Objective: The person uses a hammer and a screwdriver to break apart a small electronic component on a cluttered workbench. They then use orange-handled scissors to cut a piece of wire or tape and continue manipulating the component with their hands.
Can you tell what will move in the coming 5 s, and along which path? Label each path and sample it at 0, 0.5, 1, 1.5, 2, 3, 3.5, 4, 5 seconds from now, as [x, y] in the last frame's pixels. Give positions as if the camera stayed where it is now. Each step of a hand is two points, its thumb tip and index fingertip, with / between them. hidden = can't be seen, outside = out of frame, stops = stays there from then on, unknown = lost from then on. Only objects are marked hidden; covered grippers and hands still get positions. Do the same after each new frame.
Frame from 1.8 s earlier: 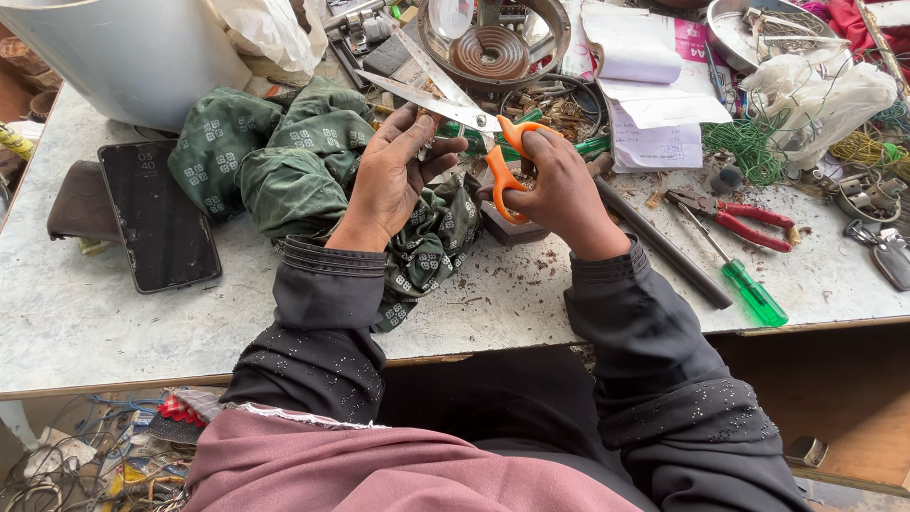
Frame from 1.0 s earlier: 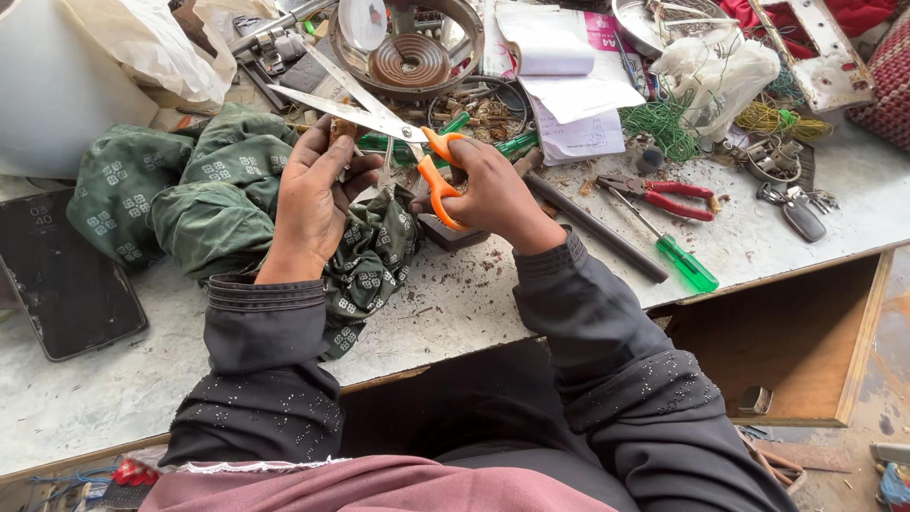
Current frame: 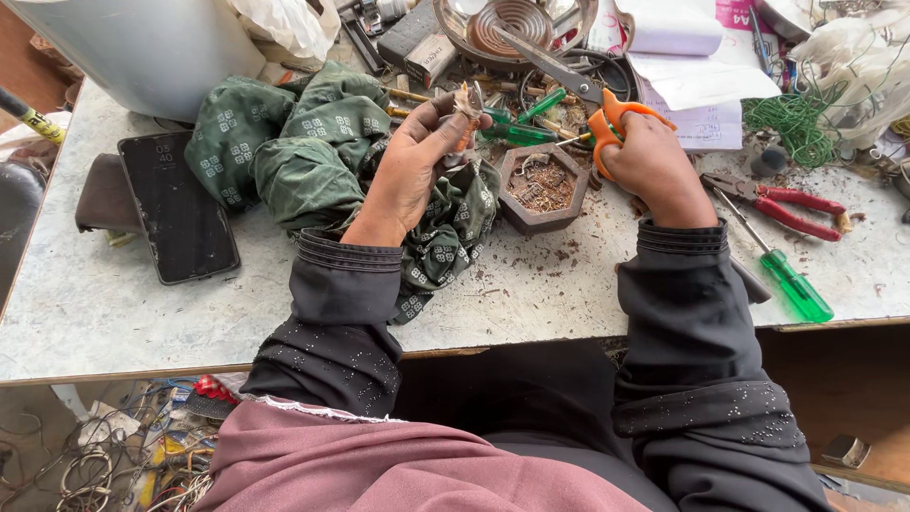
orange-handled scissors: [590, 95] [590, 120] [636, 168] stops
small copper-wound electronic component: [466, 105] [488, 135] [510, 147] [508, 147] [504, 149] [519, 152] [495, 137] [504, 138] [517, 172]
left hand: [458, 116]/[470, 99] [491, 157]/[488, 119] [509, 169]/[505, 129] [507, 164]/[509, 131] [517, 177]/[507, 119] [519, 171]/[516, 125] [512, 158]/[485, 124] [488, 130]/[482, 123] [499, 185]/[491, 168]
right hand: [611, 144]/[623, 126] [572, 117]/[592, 80] [521, 146]/[517, 129] [535, 142]/[524, 125] [528, 149]/[524, 121] [547, 135]/[542, 127] [526, 156]/[518, 105] [522, 169]/[518, 132] [536, 176]/[539, 157]

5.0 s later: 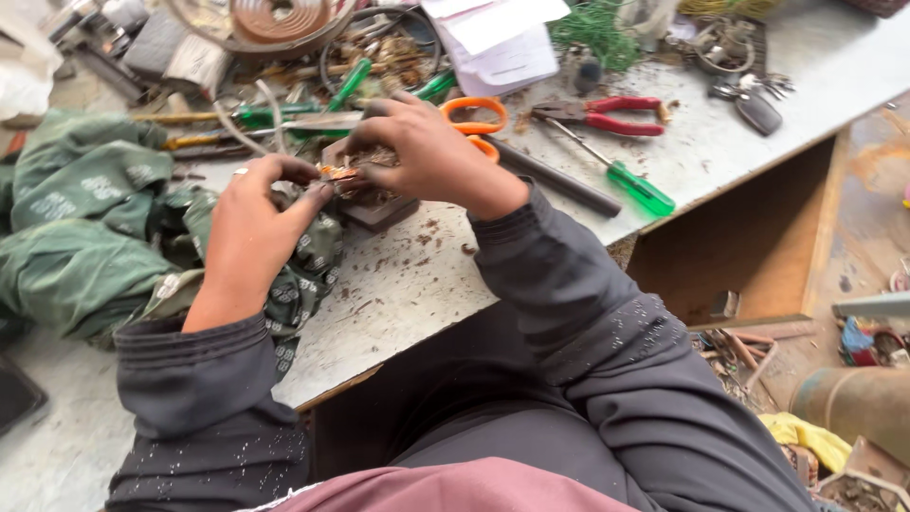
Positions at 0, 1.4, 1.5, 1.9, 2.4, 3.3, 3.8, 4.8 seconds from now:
small copper-wound electronic component: [338, 175] [358, 182] [355, 184] [354, 184] [353, 176] [350, 183] [354, 189] [343, 192]
dark-handled claw hammer: [540, 172] [590, 97] [576, 106] [554, 126] [490, 126] [457, 223] [461, 225] [422, 225]
left hand: [324, 195]/[309, 179] [330, 200]/[316, 191] [329, 203]/[318, 193] [330, 206]/[308, 180] [326, 207]/[313, 179] [358, 204]/[332, 157] [327, 190]/[324, 161] [319, 201]/[313, 187]
right hand: [359, 173]/[354, 151] [610, 160]/[621, 142] [596, 177]/[597, 159] [558, 230]/[579, 161] [529, 214]/[514, 146] [483, 280]/[483, 219] [479, 279]/[482, 219] [464, 277]/[451, 232]

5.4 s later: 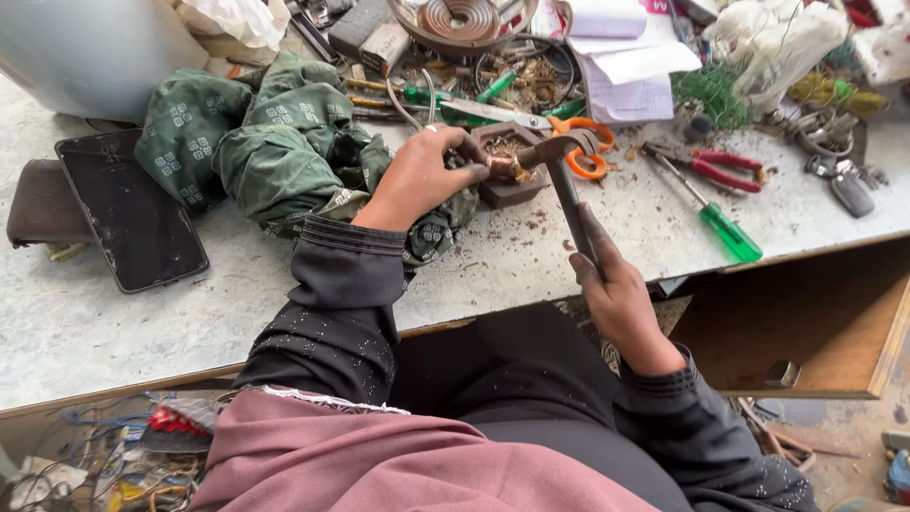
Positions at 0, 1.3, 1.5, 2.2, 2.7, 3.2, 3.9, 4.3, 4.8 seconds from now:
small copper-wound electronic component: [508, 169] [500, 159] [504, 160] [501, 154] [500, 148] [490, 151] [500, 145] stops
dark-handled claw hammer: [569, 203] [559, 205] [613, 171] [624, 157] [583, 160] [552, 172] [608, 116] [585, 121] [601, 111]
left hand: [480, 176]/[474, 164] [479, 167]/[472, 155] [478, 166]/[473, 155] [476, 167]/[469, 157] [477, 168]/[471, 154] [477, 165]/[470, 152] [478, 169]/[471, 155] [476, 167]/[465, 141] [478, 168]/[463, 137]
right hand: [573, 260]/[585, 209] [584, 255]/[584, 215] [622, 243]/[630, 190] [604, 222]/[613, 178] [585, 219]/[591, 195] [582, 212]/[586, 172] [616, 201]/[632, 143] [603, 206]/[608, 148] [613, 199]/[618, 156]

